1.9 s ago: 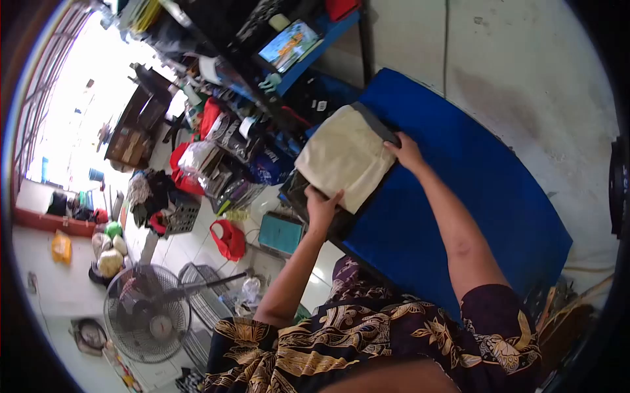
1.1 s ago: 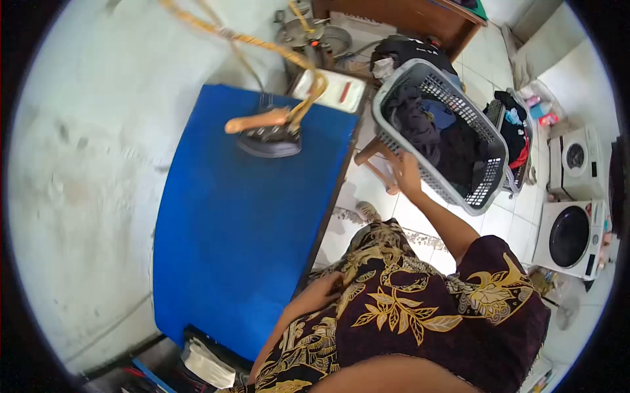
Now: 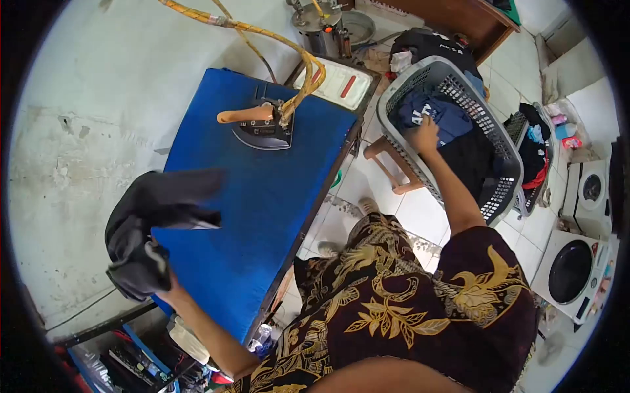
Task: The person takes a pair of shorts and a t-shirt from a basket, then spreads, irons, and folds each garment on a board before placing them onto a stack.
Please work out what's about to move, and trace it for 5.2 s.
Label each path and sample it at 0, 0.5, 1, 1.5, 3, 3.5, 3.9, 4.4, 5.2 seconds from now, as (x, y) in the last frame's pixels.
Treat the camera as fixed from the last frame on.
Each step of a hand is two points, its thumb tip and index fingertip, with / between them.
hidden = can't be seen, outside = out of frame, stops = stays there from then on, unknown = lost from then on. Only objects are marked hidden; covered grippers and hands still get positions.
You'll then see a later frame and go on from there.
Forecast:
dark purple-grey shorts: (148, 226) (180, 234) (180, 234) (180, 234) (180, 234) (180, 234) (180, 234) (182, 227) (231, 231)
small olive-brown garment: hidden (397, 126) (208, 275) (194, 310) (212, 306) (217, 353) (205, 358) stops
left hand: (136, 265)/(142, 244) (264, 235)/(262, 227) (195, 295)/(204, 269) (186, 325)/(180, 309) (214, 314)/(211, 313) (218, 360)/(218, 363) (200, 349)/(197, 358) (200, 260)/(199, 260) (216, 268)/(201, 264)
right hand: (415, 129)/(422, 114) (407, 121)/(400, 121) (222, 264)/(222, 245) (197, 282)/(197, 279) outside outside outside (283, 263)/(259, 273) (234, 235)/(224, 224)

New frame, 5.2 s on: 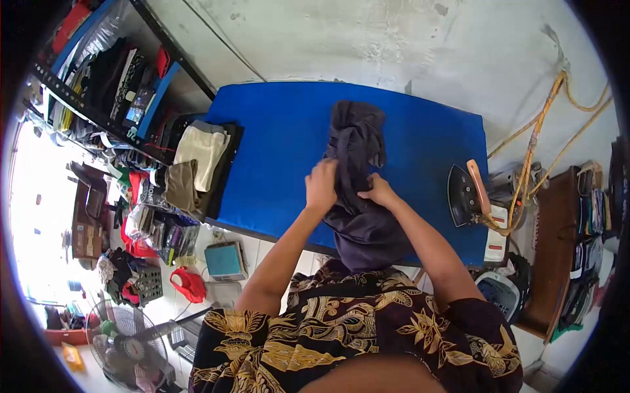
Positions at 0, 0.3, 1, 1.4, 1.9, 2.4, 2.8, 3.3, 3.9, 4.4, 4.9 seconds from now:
dark purple-grey shorts: (359, 182) (341, 194) (357, 134) (360, 222) (320, 216) (323, 236) (330, 138) (346, 134) (409, 47) (325, 144) (329, 154)
left hand: (329, 184)/(326, 164) (344, 162)/(358, 135) (330, 60)/(345, 42) (325, 215)/(335, 202) (349, 250)/(380, 235) (265, 215)/(272, 204) (225, 161)/(242, 146) (231, 94)/(246, 89) (290, 5)/outside (256, 177)/(256, 165) (276, 195)/(270, 194)
right hand: (364, 190)/(369, 176) (346, 185)/(343, 156) (380, 158)/(377, 152) (381, 168)/(302, 174) (341, 219)/(329, 214) (422, 265)/(413, 248) (466, 194)/(484, 175) (519, 156)/(521, 133) (561, 43)/(550, 8) (363, 181)/(371, 159) (417, 210)/(424, 211)

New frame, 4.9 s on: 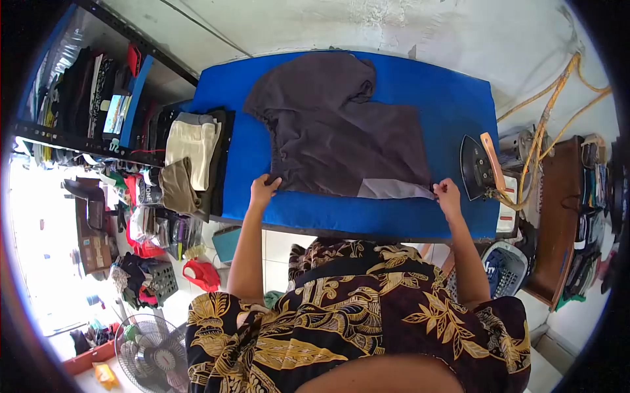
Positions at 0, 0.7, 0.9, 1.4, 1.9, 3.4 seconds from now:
dark purple-grey shorts: (335, 133) (346, 64) (349, 117) (340, 143) (340, 143) (439, 34)
steam iron with wooden handle: (479, 167) (479, 167) (479, 167) (479, 167) (461, 158) (481, 150)
left hand: (282, 181)/(274, 180) (203, 85)/(212, 88) (253, 163)/(248, 161) (327, 181)/(321, 157) (345, 205)/(350, 185) (308, 1)/outside
right hand: (431, 187)/(438, 188) (507, 75)/(503, 77) (465, 155)/(471, 151) (426, 147)/(428, 129) (468, 147)/(472, 153) unknown

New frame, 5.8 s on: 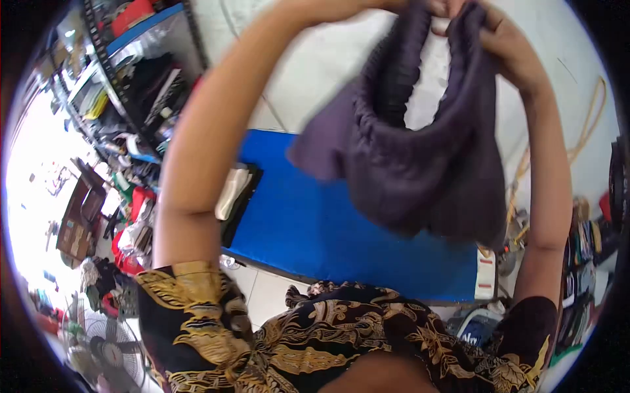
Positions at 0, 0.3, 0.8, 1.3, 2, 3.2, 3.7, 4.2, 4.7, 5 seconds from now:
dark purple-grey shorts: (418, 147) (385, 170) (368, 147) (324, 141) (362, 219) (360, 217) (370, 215) (369, 210) (362, 221) (363, 224)
left hand: outside (437, 52)/(408, 24) (410, 98)/(413, 40) (272, 32)/(259, 4) (307, 211)/(317, 200) (375, 214)/(384, 201) (367, 182)/(369, 178) (346, 180)/(345, 171) (293, 223)/(284, 221) (290, 214)/(283, 203)
right hand: (456, 40)/(436, 21) (425, 61)/(424, 53) (408, 184)/(411, 161) (425, 205)/(429, 199) (409, 234)/(410, 225) (395, 217)/(403, 201) (422, 196)/(418, 191) (426, 205)/(428, 205) (421, 237)/(426, 238) (426, 251)/(431, 246)

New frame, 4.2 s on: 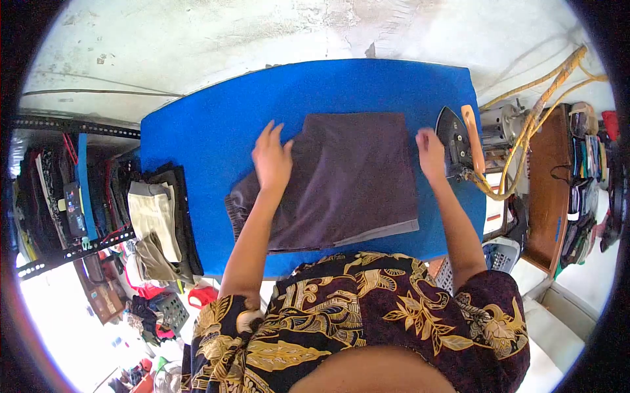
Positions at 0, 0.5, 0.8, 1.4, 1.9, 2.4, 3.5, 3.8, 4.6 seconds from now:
dark purple-grey shorts: (335, 182) (330, 186) (333, 184) (336, 186) (332, 186) (332, 186) (326, 185) (326, 206) (332, 212)
steam iron with wooden handle: (457, 143) (457, 143) (457, 143) (457, 143) (456, 141) (334, 153) (460, 143) stops
left hand: (286, 145)/(279, 132) (246, 231)/(236, 230) (235, 228)/(221, 221) (331, 157)/(329, 139) (353, 194)/(365, 173) (245, 204)/(233, 189) (246, 200)/(239, 180) (238, 216)/(231, 210) (263, 237)/(254, 231)
right hand: (417, 139)/(420, 137) (417, 202)/(423, 200) (425, 216)/(431, 206) (387, 147)/(391, 130) (464, 141)/(479, 137) (341, 146)/(346, 131) (402, 127)/(398, 103) (414, 199)/(411, 187) (296, 271)/(304, 226)

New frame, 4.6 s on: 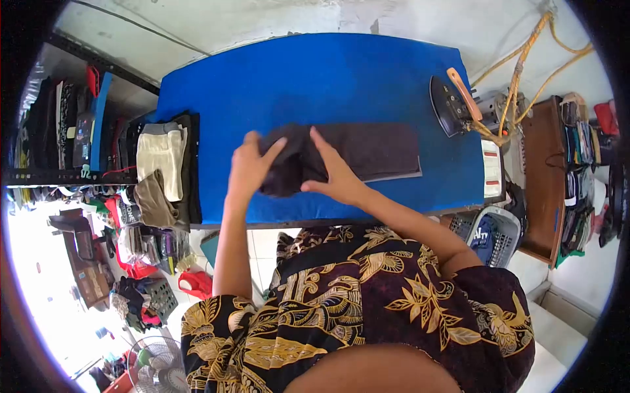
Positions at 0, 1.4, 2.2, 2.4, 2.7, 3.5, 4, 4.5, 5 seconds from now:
dark purple-grey shorts: (340, 155) (162, 170) (159, 179) stops
navy t-shirt with white lettering: (482, 239) (482, 239) (482, 239) (482, 239) (472, 239) (399, 163) (144, 72) (147, 109) (147, 109)
black garment: hidden hidden (464, 283) (464, 283) (464, 283) (472, 255) (517, 236) (351, 126) (347, 141)
left hand: (279, 144)/(269, 145) (149, 200)/(151, 199) (164, 166)/(143, 163) (231, 125)/(215, 116) (418, 158)/(414, 147) (403, 158)/(405, 136) (144, 90)/(135, 78) (296, 107)/(303, 91) (255, 118)/(263, 99)
right hand: (308, 186)/(319, 137) (156, 144)/(161, 117) (402, 211)/(416, 198) (470, 246)/(477, 251) (466, 245)/(463, 255) (474, 270)/(476, 267) (554, 268)/(563, 242) (479, 141)/(471, 138) (415, 124)/(413, 111)

